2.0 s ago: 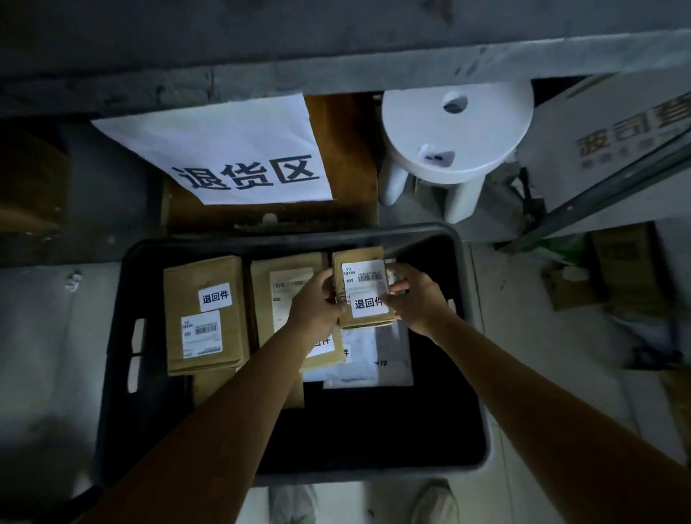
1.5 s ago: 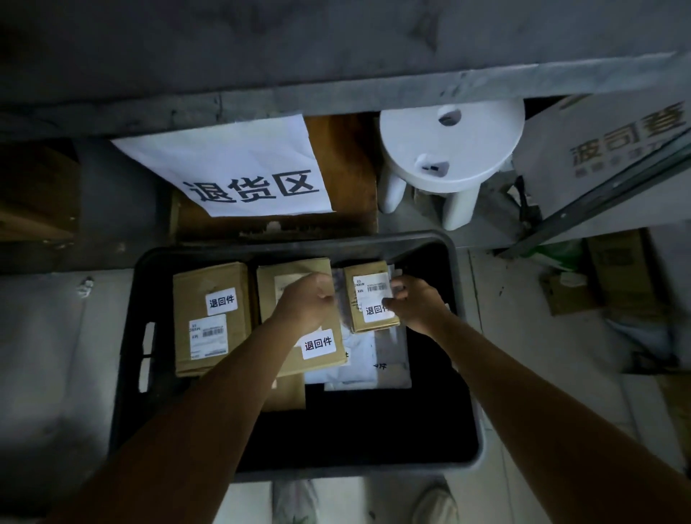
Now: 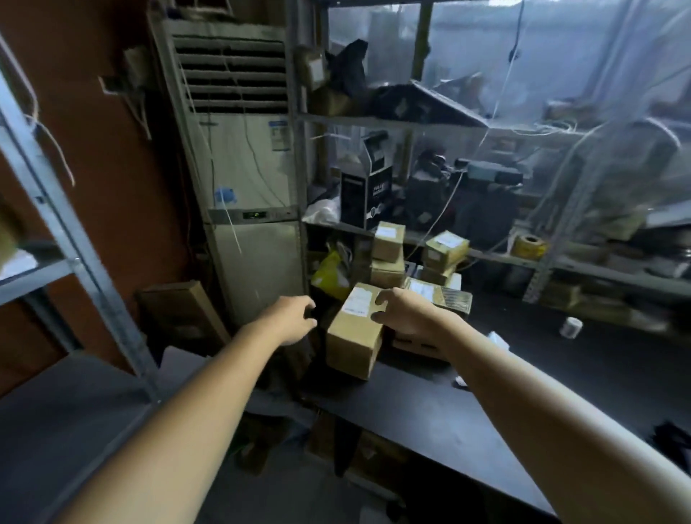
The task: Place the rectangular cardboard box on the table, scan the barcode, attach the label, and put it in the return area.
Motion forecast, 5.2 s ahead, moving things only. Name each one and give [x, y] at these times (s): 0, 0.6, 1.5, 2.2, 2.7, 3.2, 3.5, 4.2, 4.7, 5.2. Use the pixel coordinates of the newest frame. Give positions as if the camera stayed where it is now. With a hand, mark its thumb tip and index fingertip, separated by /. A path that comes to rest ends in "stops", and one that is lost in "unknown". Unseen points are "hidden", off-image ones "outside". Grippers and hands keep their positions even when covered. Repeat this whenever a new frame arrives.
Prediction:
long rectangular cardboard box: [355, 330] [366, 317] [358, 331] [460, 349] [581, 367] [586, 380] [585, 382] [590, 380] [589, 381] [600, 372]
black barcode scanner: hidden hidden hidden outside outside outside outside outside [685, 444] [681, 371]
left hand: [317, 320]/[313, 305] [345, 315]/[337, 304] [345, 336]/[335, 322] [454, 353]/[430, 324] [575, 373]/[560, 344] [576, 379]/[560, 355] [577, 378]/[558, 354] [583, 382]/[561, 358] [581, 381]/[559, 357] [593, 378]/[576, 359]
right hand: [372, 316]/[376, 303] [389, 316]/[394, 312] [369, 325]/[377, 318] [482, 340]/[483, 328] [608, 363]/[607, 348] [610, 379]/[615, 367] [607, 380]/[609, 368] [687, 435]/outside [683, 457]/outside [666, 366]/[676, 363]

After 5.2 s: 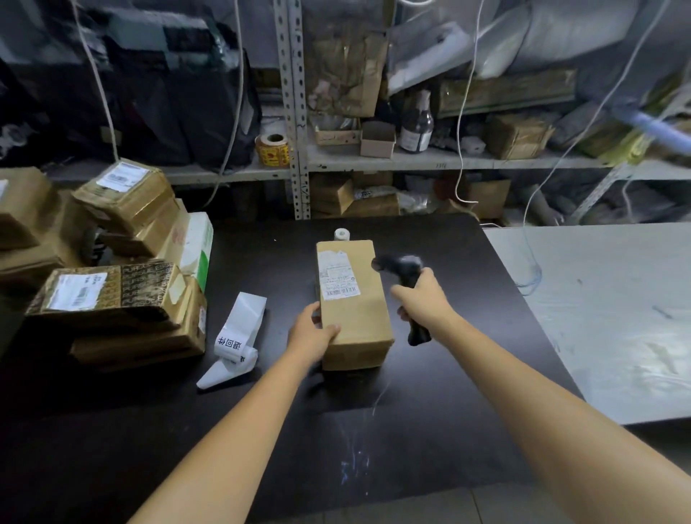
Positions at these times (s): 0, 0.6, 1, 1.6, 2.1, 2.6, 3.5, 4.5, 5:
black barcode scanner: [410, 290] [372, 277] [402, 278] [434, 362] stops
white strip of label backing paper: [236, 340] [236, 340] [236, 340] [236, 340] [236, 340] [237, 340] [247, 342] [245, 354] [245, 337]
white return sticker: hidden hidden hidden hidden hidden hidden [239, 327] [248, 317] [302, 286]
left hand: [337, 325]/[324, 303] [336, 329]/[323, 306] [335, 329]/[322, 305] [334, 328]/[322, 303] [333, 329]/[322, 307] [210, 355]/[209, 345] [227, 347]/[227, 341] [218, 354]/[222, 345] [243, 319]/[249, 308]
right hand: [395, 292]/[407, 280] [352, 270]/[357, 279] [384, 270]/[393, 282] [429, 359]/[436, 366] [443, 322]/[448, 332] [265, 309]/[272, 304] [242, 321]/[249, 309] [251, 312]/[246, 310] [305, 266]/[312, 283]

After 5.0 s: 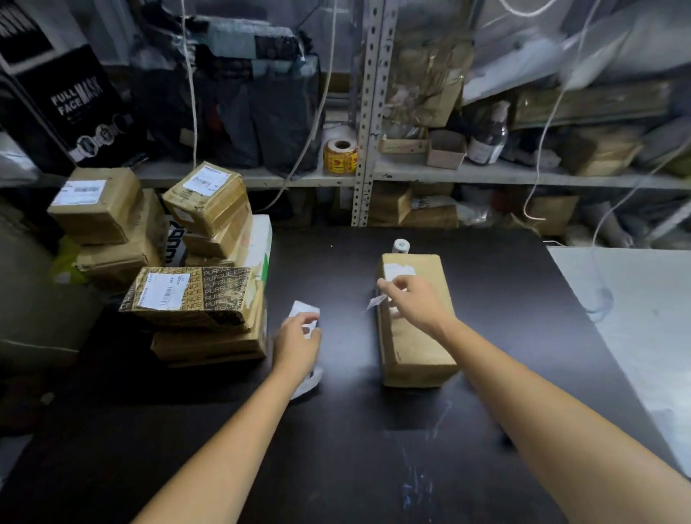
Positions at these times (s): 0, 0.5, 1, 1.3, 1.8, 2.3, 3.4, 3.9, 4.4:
long rectangular cardboard box: [417, 322] [421, 318] [420, 318] [421, 318] [421, 318] [426, 319] hidden hidden outside
white strip of label backing paper: [306, 344] [294, 357] stops
white return sticker: [377, 301] [442, 303] [437, 325] [437, 332] [437, 334] [444, 338] hidden hidden outside
left hand: [314, 329]/[319, 317] [399, 320]/[393, 309] [396, 322]/[388, 311] [396, 322]/[389, 310] [396, 323]/[385, 305] [409, 338]/[388, 305] unknown
right hand: [382, 282]/[386, 299] [453, 316]/[456, 318] [452, 325]/[448, 322] [442, 334]/[445, 325] [450, 322]/[453, 311] [450, 326]/[453, 303] unknown

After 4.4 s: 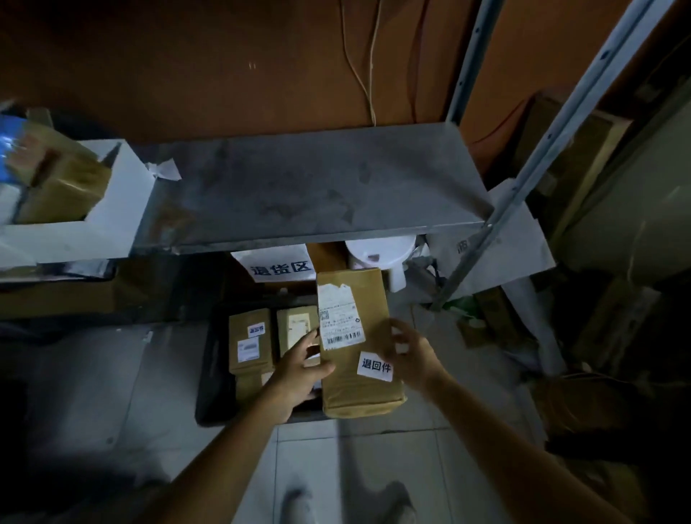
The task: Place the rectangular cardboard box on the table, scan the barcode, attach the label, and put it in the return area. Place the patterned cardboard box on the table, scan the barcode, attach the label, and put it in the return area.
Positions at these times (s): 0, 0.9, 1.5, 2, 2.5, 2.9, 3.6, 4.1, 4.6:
long rectangular cardboard box: [358, 341] [361, 344] [363, 357] [377, 345] [377, 345] hidden hidden hidden hidden
white return sticker: [376, 366] [373, 369] [375, 382] [383, 370] hidden hidden hidden hidden hidden
left hand: [335, 367]/[318, 331] [346, 367]/[339, 345] [347, 373]/[339, 356] [362, 298]/[359, 283] outside/[686, 102] unknown
right hand: [380, 349]/[386, 321] [378, 358]/[383, 341] [380, 368]/[385, 358] [425, 305]/[433, 291] outside unknown

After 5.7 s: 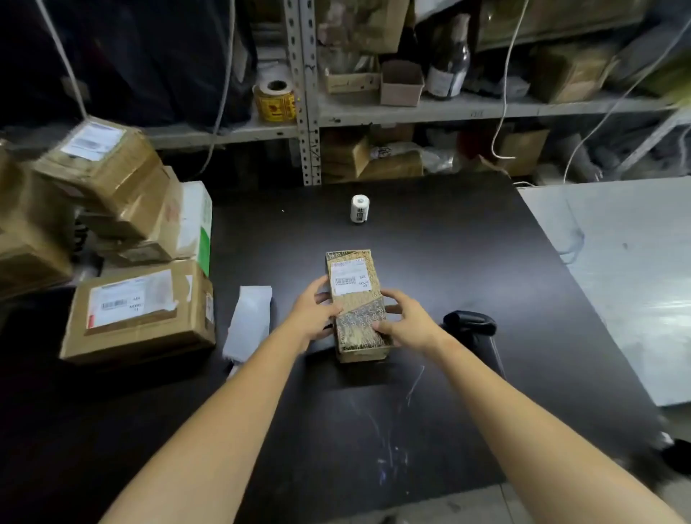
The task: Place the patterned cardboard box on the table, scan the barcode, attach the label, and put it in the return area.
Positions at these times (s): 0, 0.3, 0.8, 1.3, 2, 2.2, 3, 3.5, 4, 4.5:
black barcode scanner: [476, 337] [476, 337] [475, 343] [467, 329] [386, 273] [380, 270] [378, 272] [412, 292] [466, 329] [466, 323]
left hand: [342, 306]/[332, 275] [342, 302]/[333, 273] [344, 314]/[333, 291] [343, 310]/[329, 291] [350, 325]/[336, 300] [349, 323]/[334, 298] [348, 325]/[333, 300] [347, 325]/[332, 300] [346, 324]/[333, 299] [308, 326]/[303, 313]
right hand: [375, 325]/[377, 295] [375, 323]/[378, 292] [465, 335]/[497, 324] [459, 338]/[467, 332] [367, 271]/[377, 278] [364, 271]/[373, 277] [363, 272]/[369, 280] [398, 286]/[405, 293] [458, 329]/[459, 327] [466, 296]/[469, 287]

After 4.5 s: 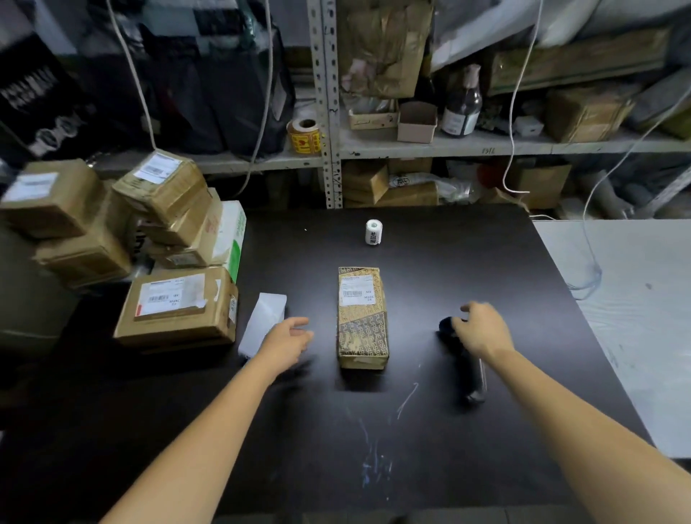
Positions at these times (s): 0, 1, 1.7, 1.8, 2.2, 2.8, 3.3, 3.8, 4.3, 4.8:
patterned cardboard box: [362, 317] [362, 317] [362, 317] [362, 317] [362, 317] [362, 317] [362, 317] [362, 315] [362, 315] [358, 300]
white strip of label backing paper: [260, 326] [256, 335] [255, 342] [255, 343] [254, 342] [257, 345] [262, 339] stops
white return sticker: hidden [252, 331] [263, 337] [262, 341] [262, 343] [263, 333] [330, 299] [366, 319] [365, 322] [363, 312]
left hand: [310, 332]/[309, 320] [245, 346]/[247, 340] [255, 336]/[255, 328] [254, 336]/[257, 330] [252, 342]/[255, 335] [246, 344]/[248, 336] [260, 325]/[262, 310] [350, 332]/[341, 315] [347, 333]/[339, 314] [343, 325]/[338, 299]
right hand: [459, 319]/[465, 311] [271, 308]/[272, 313] [259, 324]/[258, 326] [255, 327]/[257, 328] [263, 324]/[262, 328] [266, 318]/[267, 324] [333, 283]/[347, 300] [374, 318]/[375, 317] [367, 321]/[379, 309] [376, 305]/[379, 290]

